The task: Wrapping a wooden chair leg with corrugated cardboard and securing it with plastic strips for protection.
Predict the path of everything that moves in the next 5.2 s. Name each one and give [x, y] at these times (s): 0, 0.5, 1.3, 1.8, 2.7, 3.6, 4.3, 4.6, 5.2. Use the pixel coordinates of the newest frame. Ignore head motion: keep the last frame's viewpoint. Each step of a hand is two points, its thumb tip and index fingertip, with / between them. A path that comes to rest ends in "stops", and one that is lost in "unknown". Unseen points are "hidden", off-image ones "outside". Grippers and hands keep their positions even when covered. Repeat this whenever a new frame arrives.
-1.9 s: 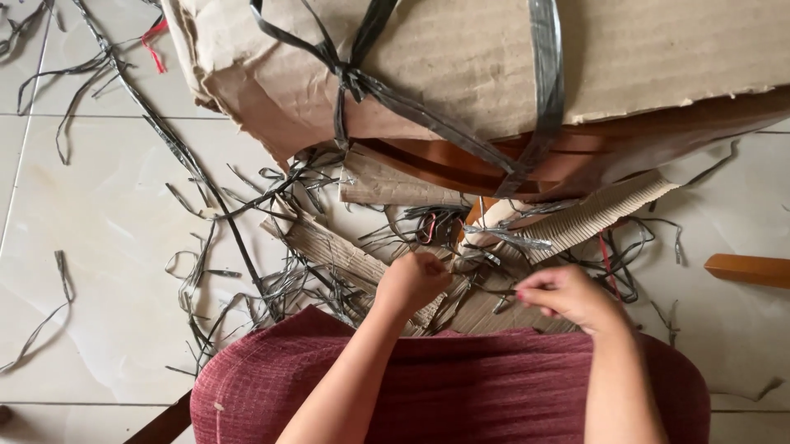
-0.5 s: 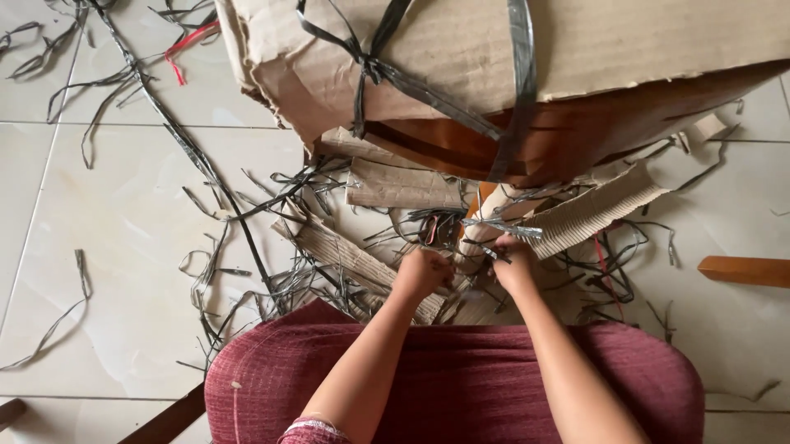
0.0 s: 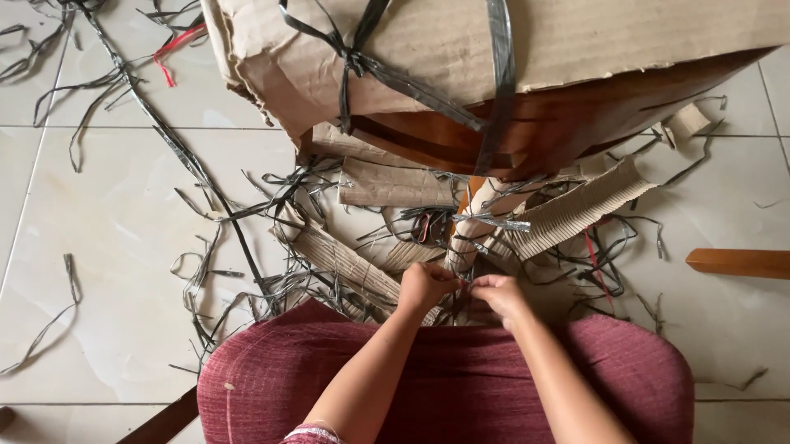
dark plastic tying strip: [464, 282] [461, 286] [461, 275] [458, 272] [464, 288] [463, 278] [445, 283] [457, 280] [453, 268]
left hand: [461, 283]/[453, 278] [460, 283]/[453, 277] [462, 282]/[457, 270] [455, 284]/[455, 280] [474, 317]/[461, 283] [468, 284]/[461, 279] [396, 294]/[402, 279] [450, 287]/[448, 278] [394, 276]/[402, 283]
right hand: [477, 289]/[475, 281] [452, 315]/[447, 304] [463, 281]/[464, 270] [457, 276]/[454, 263] [460, 275]/[462, 271] [465, 279]/[461, 268] [464, 283]/[465, 278] [460, 283]/[463, 276] [478, 278]/[478, 274]

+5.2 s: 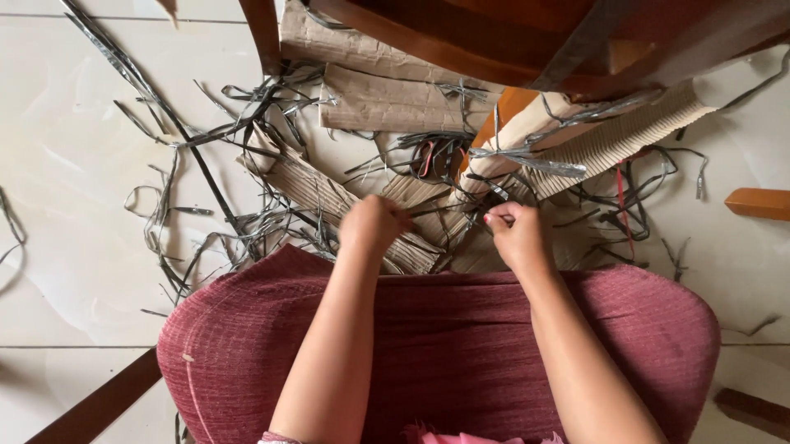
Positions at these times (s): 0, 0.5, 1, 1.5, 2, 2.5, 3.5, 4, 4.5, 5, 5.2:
left hand: [391, 218]/[400, 225] [455, 211]/[448, 203] [384, 241]/[377, 235] [455, 210]/[447, 204] [367, 223]/[361, 207] [415, 237]/[424, 190] [448, 201]/[453, 202] [461, 213]/[458, 202] [459, 214]/[458, 201] [461, 207]/[453, 207] [461, 209]/[452, 208]
right hand: [487, 220]/[488, 215] [480, 230]/[481, 221] [476, 232]/[477, 226] [476, 236]/[479, 222] [473, 237]/[479, 224] [475, 238]/[480, 226] [491, 217]/[492, 212] [453, 242]/[446, 235] [460, 212]/[468, 205] [468, 211]/[470, 202] [459, 207]/[463, 200]

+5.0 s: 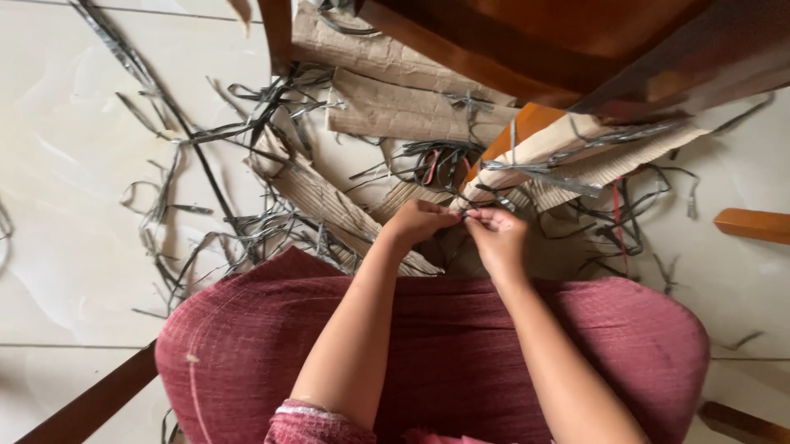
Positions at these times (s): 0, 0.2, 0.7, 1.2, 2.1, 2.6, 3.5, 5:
wooden chair wrapped in cardboard: [568, 52] [568, 52] [568, 52] [568, 52] outside outside outside outside
narrow folded corrugated cardboard piece: [331, 207] [331, 207] [331, 207] [331, 207] [331, 207] [331, 207] [331, 207] [599, 214]
left hand: [461, 216]/[452, 216] [461, 218]/[452, 217] [457, 221]/[450, 217] [455, 219]/[453, 213] [496, 213]/[475, 152] [430, 166]/[410, 139] [407, 163]/[384, 127] [370, 162]/[355, 155]
right hand: [467, 220]/[470, 212] [459, 216]/[463, 210] [468, 216]/[480, 212] [471, 223]/[476, 212] [469, 210]/[476, 191] [431, 192]/[420, 187] [528, 202]/[529, 174] [533, 222]/[528, 197]

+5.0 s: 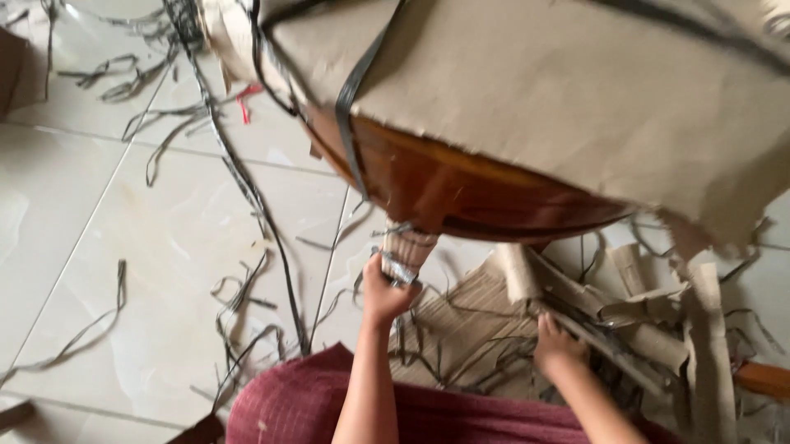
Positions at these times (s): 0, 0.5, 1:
narrow folded corrugated cardboard piece: [599, 343] [557, 337] [557, 337]
left hand: [412, 280]/[402, 273] [397, 276]/[386, 268] [390, 275]/[380, 267]
right hand: [546, 347]/[541, 323] [425, 333]/[421, 295] [438, 301]/[442, 268]

